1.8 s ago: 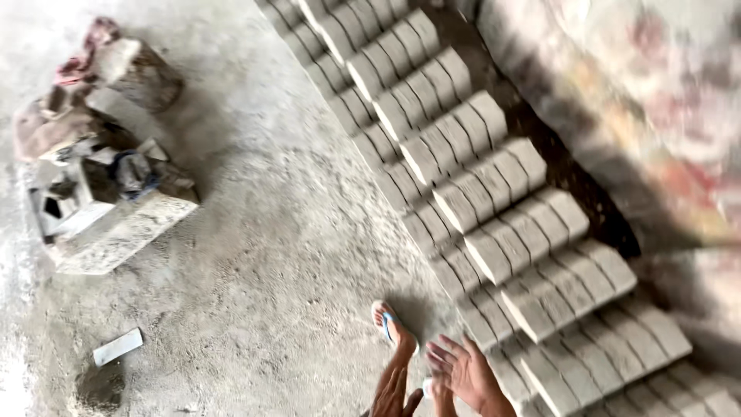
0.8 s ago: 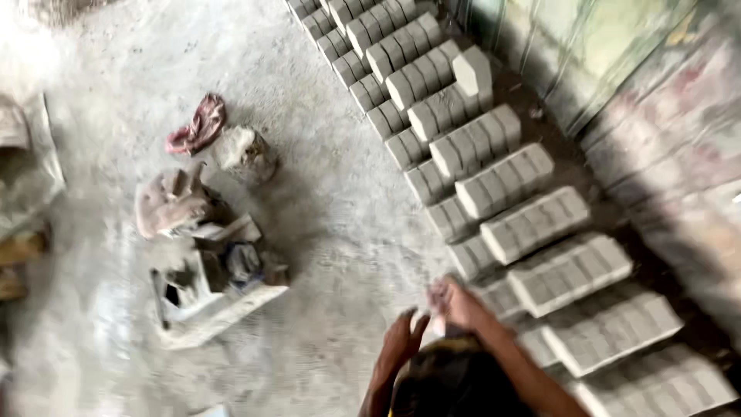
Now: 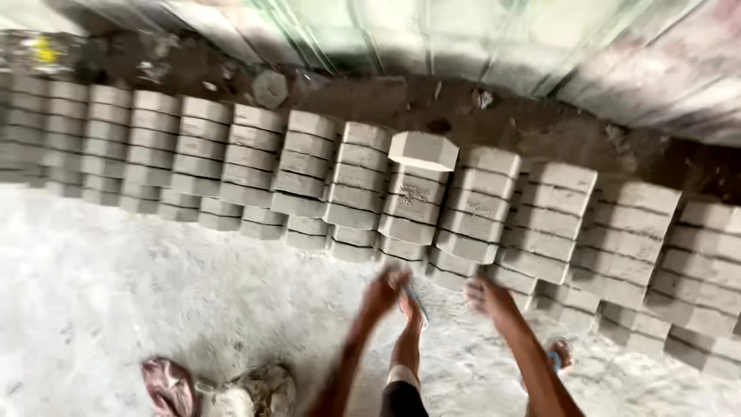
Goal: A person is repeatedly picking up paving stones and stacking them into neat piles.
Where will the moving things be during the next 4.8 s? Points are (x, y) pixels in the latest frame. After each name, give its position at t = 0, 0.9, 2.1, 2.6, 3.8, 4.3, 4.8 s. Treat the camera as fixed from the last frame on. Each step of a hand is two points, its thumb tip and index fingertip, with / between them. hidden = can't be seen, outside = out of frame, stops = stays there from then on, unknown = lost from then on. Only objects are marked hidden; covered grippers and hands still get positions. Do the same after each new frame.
gray hexagonal paving stone: (423, 151) (427, 151) outside outside outside outside outside
left hand: (415, 273)/(400, 268) (421, 148)/(405, 153) outside outside outside outside outside
right hand: (475, 273)/(472, 277) (428, 148)/(450, 157) outside outside outside outside outside

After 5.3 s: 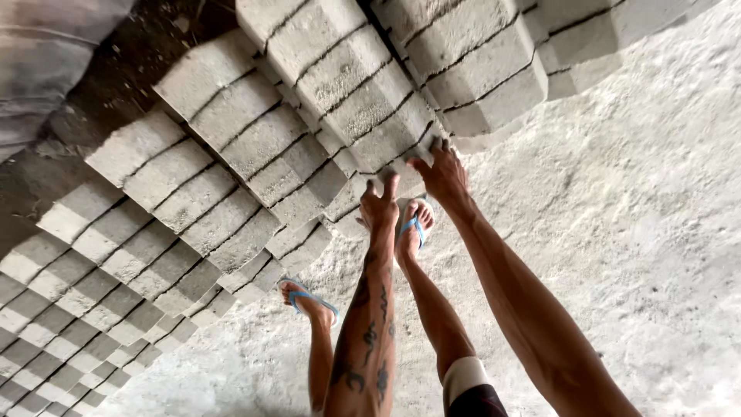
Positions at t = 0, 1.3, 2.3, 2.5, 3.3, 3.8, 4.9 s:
right hand: (406, 157)/(430, 140) outside unknown

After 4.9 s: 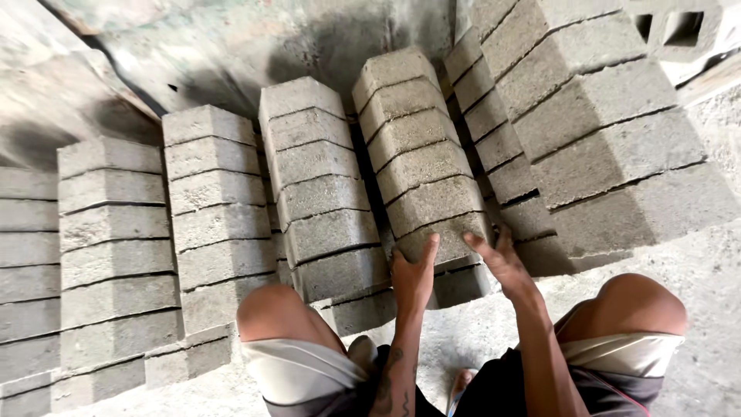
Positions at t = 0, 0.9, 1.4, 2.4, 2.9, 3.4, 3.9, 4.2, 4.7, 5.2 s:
left hand: (433, 237)/(395, 251) (431, 235)/(394, 250) (436, 240)/(398, 254) (434, 240)/(395, 250) (434, 234)/(395, 241) (435, 234)/(396, 241) (436, 233)/(387, 227) (435, 233)/(386, 226) (437, 235)/(390, 227) (438, 233)/(394, 224)
right hand: (461, 237)/(500, 231) (464, 236)/(496, 235) (466, 241)/(500, 240) (473, 247)/(499, 244) (470, 235)/(492, 236) (472, 234)/(498, 233) (459, 239)/(494, 231) (464, 228)/(498, 229) (523, 222)/(502, 202) (509, 214)/(488, 210)

